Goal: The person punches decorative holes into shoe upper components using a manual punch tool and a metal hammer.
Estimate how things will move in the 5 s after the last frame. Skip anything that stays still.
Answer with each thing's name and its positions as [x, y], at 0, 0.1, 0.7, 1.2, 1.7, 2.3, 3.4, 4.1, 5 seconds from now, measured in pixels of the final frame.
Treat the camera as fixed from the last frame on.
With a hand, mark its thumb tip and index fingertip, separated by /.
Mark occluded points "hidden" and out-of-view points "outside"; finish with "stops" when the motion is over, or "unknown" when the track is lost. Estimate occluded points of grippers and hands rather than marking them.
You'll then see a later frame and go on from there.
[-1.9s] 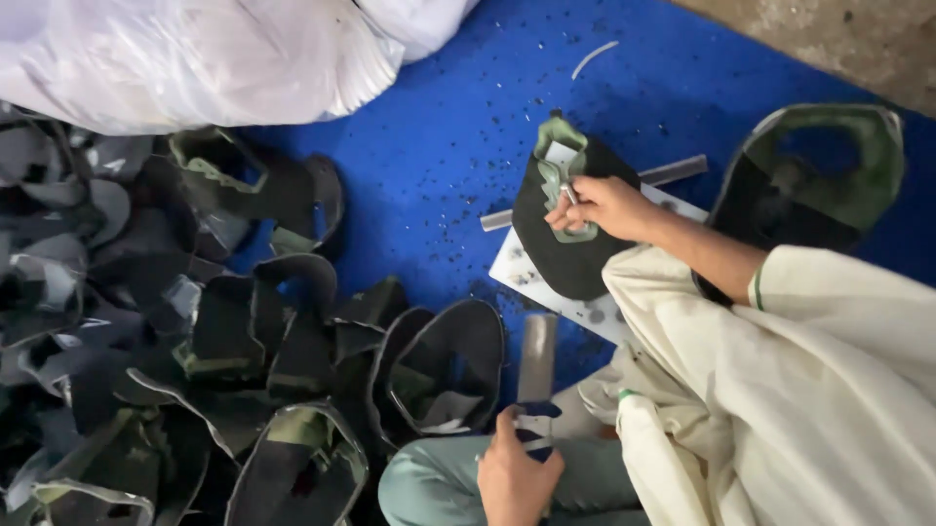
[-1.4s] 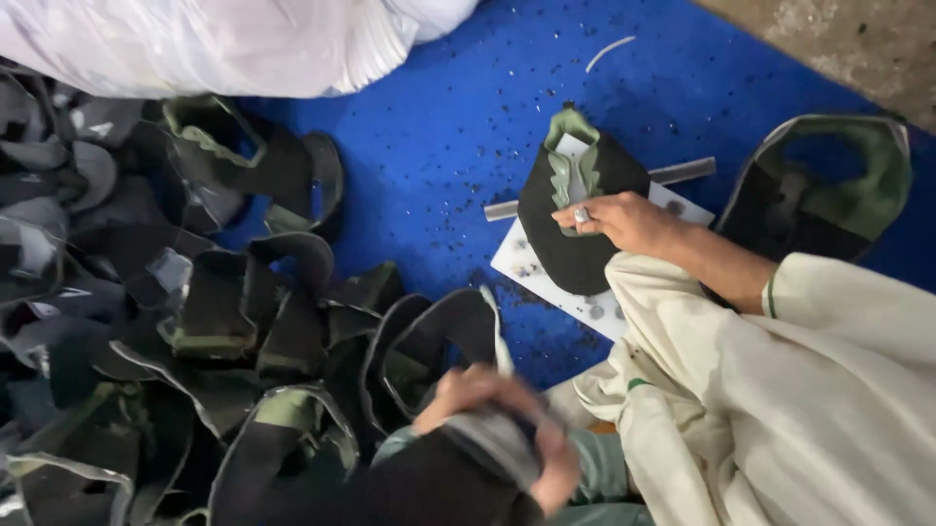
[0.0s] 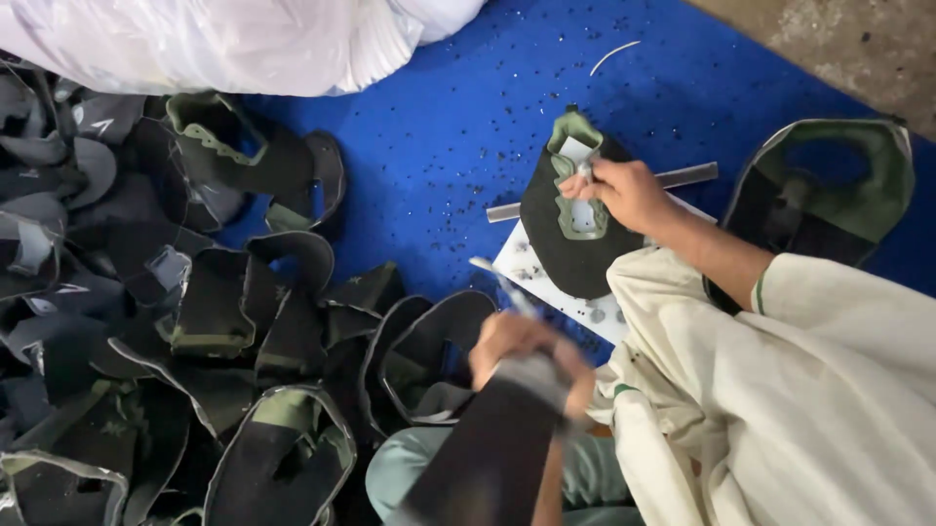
slim metal hole punch: [585, 174] [584, 170] [581, 145] [578, 125] [634, 91] [555, 221] [553, 175] [551, 173] [592, 115]
flat metal hammer bar with wrapped handle: [497, 438] [568, 265] [574, 239] [439, 429] [543, 303] [522, 326] [491, 416] [540, 257] [519, 314]
left hand: [573, 330]/[538, 328] [585, 317]/[556, 312] [590, 298]/[562, 290] [577, 346]/[525, 346] [573, 351]/[544, 339] [562, 344]/[531, 337] [548, 316]/[524, 321] [558, 289]/[528, 283] [552, 370]/[523, 355]
right hand: [584, 181]/[578, 184] [583, 190]/[577, 185] [586, 165]/[575, 158] [577, 135]/[569, 134] [618, 94]/[604, 105] [558, 219]/[547, 210] [552, 183]/[544, 182] [557, 171]/[544, 164] [596, 110]/[588, 108]

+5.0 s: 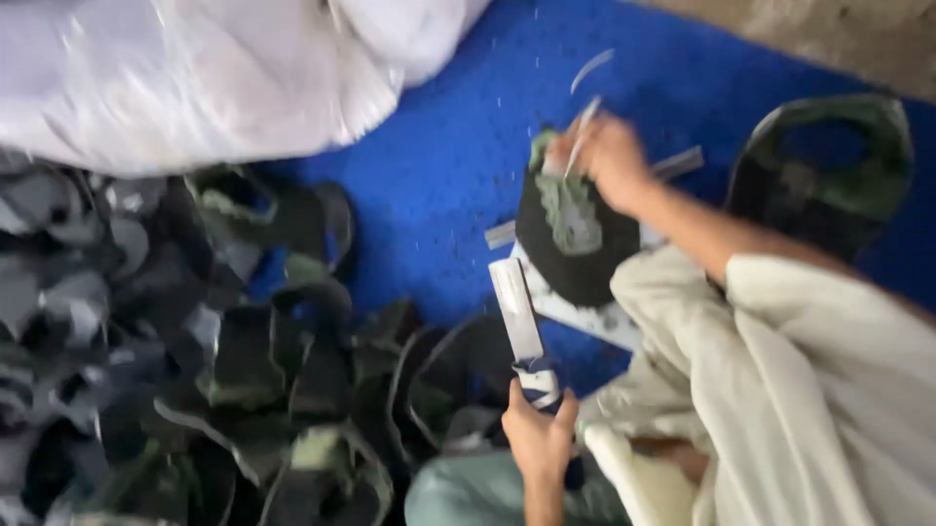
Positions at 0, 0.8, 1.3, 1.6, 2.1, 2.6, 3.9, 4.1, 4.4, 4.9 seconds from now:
slim metal hole punch: [581, 137] [790, 166] [678, 223] hidden hidden hidden [583, 237] [611, 168] [587, 194] [596, 186]
flat metal hammer bar with wrapped handle: [525, 343] [571, 416] [571, 416] [571, 416] [571, 416] [571, 416] [541, 343] [552, 319] [488, 362] [558, 308]
black and green shoe upper: [576, 219] [328, 221] hidden hidden hidden hidden hidden hidden hidden hidden
black and green shoe upper: [819, 178] [821, 158] [581, 250] [562, 206] [574, 220] stops
left hand: [571, 391]/[541, 378] [450, 240]/[441, 222] [548, 280]/[530, 255] [521, 203]/[512, 197] [554, 294]/[571, 262] [588, 347]/[584, 305] [594, 353]/[562, 339] [587, 364]/[562, 357] [568, 398]/[533, 401] [594, 349]/[566, 336]
right hand: [583, 132]/[576, 131] [780, 148]/[775, 146] [644, 256]/[640, 214] [601, 197]/[604, 177] [658, 262]/[601, 233] [627, 254]/[601, 238] [584, 237]/[566, 229] [595, 185]/[586, 188] [577, 194]/[573, 197] [584, 188]/[577, 191]

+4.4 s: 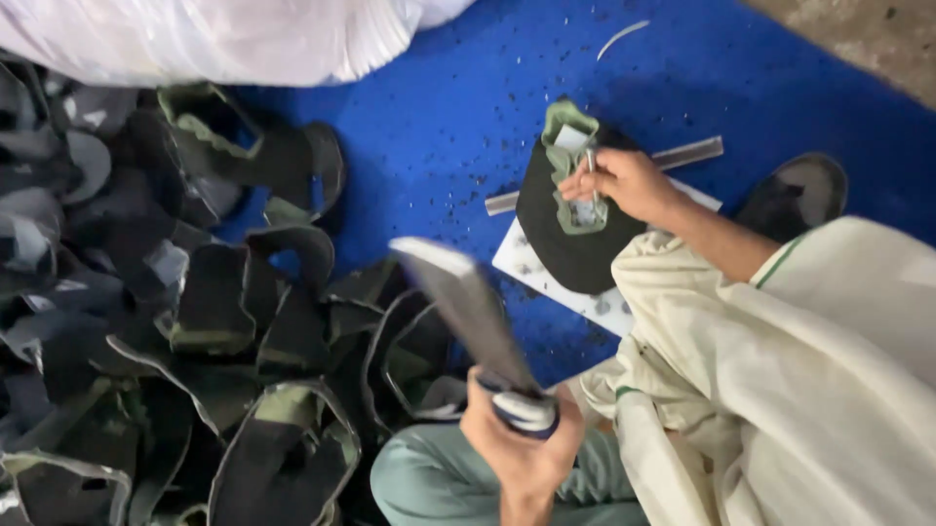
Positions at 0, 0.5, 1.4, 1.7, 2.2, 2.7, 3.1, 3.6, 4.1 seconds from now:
slim metal hole punch: [592, 175] [603, 168] [582, 140] [582, 143] [569, 168] [556, 192] [554, 193] [552, 194] [554, 165]
flat metal hammer bar with wrapped handle: [483, 343] [553, 291] [446, 456] [560, 258] [561, 229] [449, 346] [546, 288] [483, 457] [444, 479]
left hand: [565, 388]/[528, 388] [588, 336]/[560, 321] [550, 369]/[494, 368] [588, 303]/[556, 289] [577, 289]/[548, 277] [552, 388]/[500, 378] [566, 339]/[538, 338] [550, 350]/[509, 346] [541, 371]/[488, 367]
right hand: [582, 174]/[578, 177] [591, 169]/[582, 171] [576, 139]/[568, 143] [579, 141]/[569, 138] [572, 143]/[560, 135] [547, 196]/[542, 199] [552, 223]/[544, 217] [548, 202]/[540, 202] [545, 170]/[538, 172]

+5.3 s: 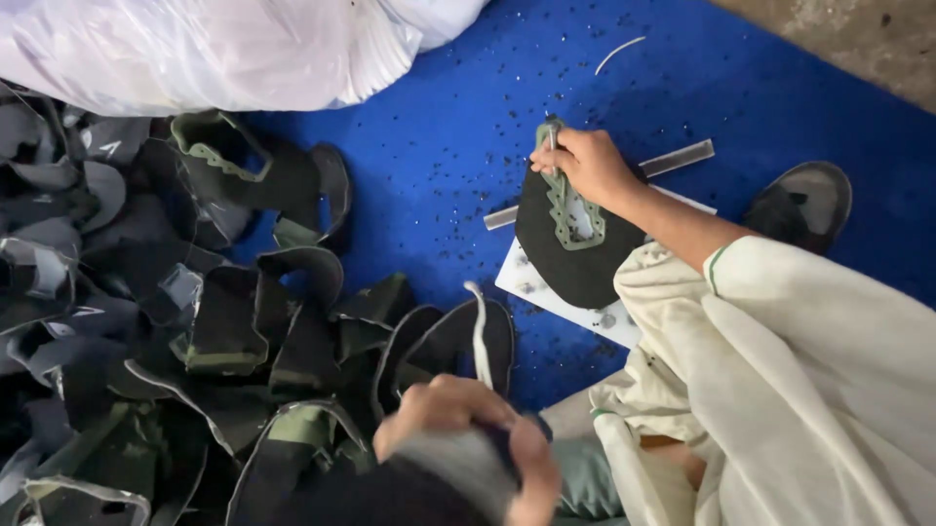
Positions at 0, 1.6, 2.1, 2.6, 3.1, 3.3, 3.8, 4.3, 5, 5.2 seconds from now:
slim metal hole punch: [553, 146] hidden hidden [624, 188] hidden hidden hidden [659, 209] [661, 150] [603, 188]
flat metal hammer bar with wrapped handle: [431, 489] [577, 421] [577, 421] [577, 421] [577, 421] [577, 421] [577, 421] [577, 421] [577, 421] [576, 391]
black and green shoe upper: hidden outside [588, 147] [579, 241] [581, 209] [584, 207] [590, 207] stops
left hand: [536, 408]/[465, 402] [497, 327]/[501, 319] [533, 295]/[508, 265] [534, 243]/[528, 226] [558, 289]/[570, 250] [573, 287]/[586, 249] [585, 287]/[588, 252] [564, 289]/[561, 262] [555, 342]/[523, 310] [605, 442]/[559, 377]
right hand: [543, 153]/[543, 154] outside [686, 247]/[652, 222] [611, 205]/[617, 168] [661, 231]/[610, 207] [657, 258]/[610, 232] [660, 265]/[613, 234] [658, 230]/[635, 211] [654, 166]/[644, 161] [601, 199]/[599, 198]

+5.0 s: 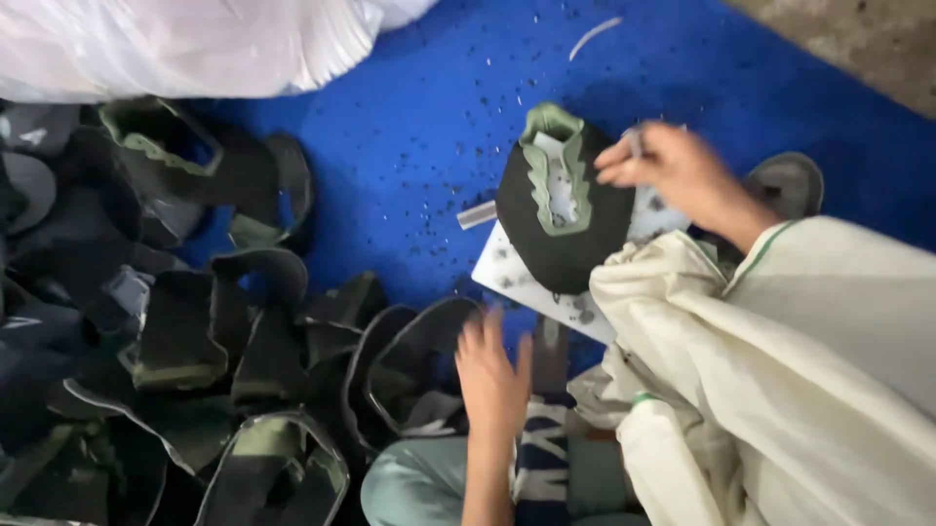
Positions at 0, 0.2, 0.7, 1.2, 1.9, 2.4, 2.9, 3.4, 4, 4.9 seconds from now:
slim metal hole punch: [635, 145] [576, 184] [571, 215] [581, 220] [582, 209] [573, 162] [573, 136] [588, 92] [607, 110] [531, 198]
flat metal hammer bar with wrapped handle: [546, 416] [551, 397] [540, 414] [558, 292] [509, 418] [475, 469] [457, 314] [542, 267] [540, 281] [501, 296]
left hand: [529, 344]/[496, 312] [580, 442]/[533, 378] [576, 454]/[510, 385] [575, 344]/[548, 335] [574, 354]/[541, 344] [573, 369]/[519, 370] [569, 341]/[520, 334] [575, 319]/[544, 310] [569, 324]/[538, 315] [544, 335]/[518, 331]
right hand: [628, 162]/[617, 156] [574, 195]/[572, 194] [566, 214]/[548, 210] [578, 199]/[565, 192] [577, 208]/[559, 199] [570, 168]/[559, 167] [571, 122]/[566, 129] [574, 107]/[569, 121] [607, 90]/[597, 108] [526, 188]/[521, 198]

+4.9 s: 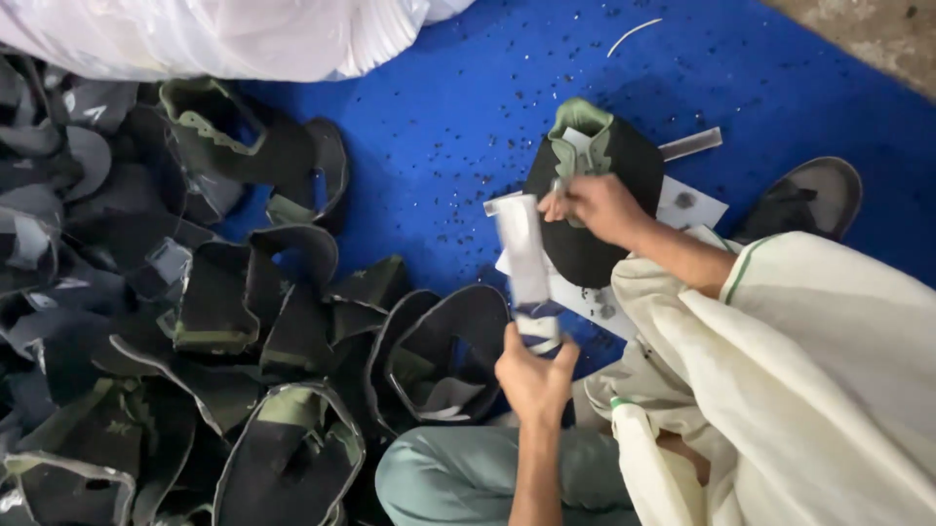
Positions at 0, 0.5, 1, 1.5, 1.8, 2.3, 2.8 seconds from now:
slim metal hole punch: [560, 197] [560, 187] [561, 175] [567, 145] [568, 148] [548, 146] [695, 121]
flat metal hammer bar with wrapped handle: [528, 285] [551, 278] [491, 443] [435, 462] [544, 259] [472, 420] [560, 409]
left hand: [567, 331]/[540, 325] [573, 329]/[541, 315] [557, 331]/[527, 331] [535, 366]/[477, 361] [576, 302]/[547, 291] [560, 320]/[508, 310] [564, 431]/[525, 404]
right hand: [555, 188]/[549, 197] [562, 190]/[552, 188] [555, 183]/[547, 182] [557, 141]/[553, 148] [562, 153]/[555, 154] [557, 156]/[547, 153] [685, 131]/[673, 130]

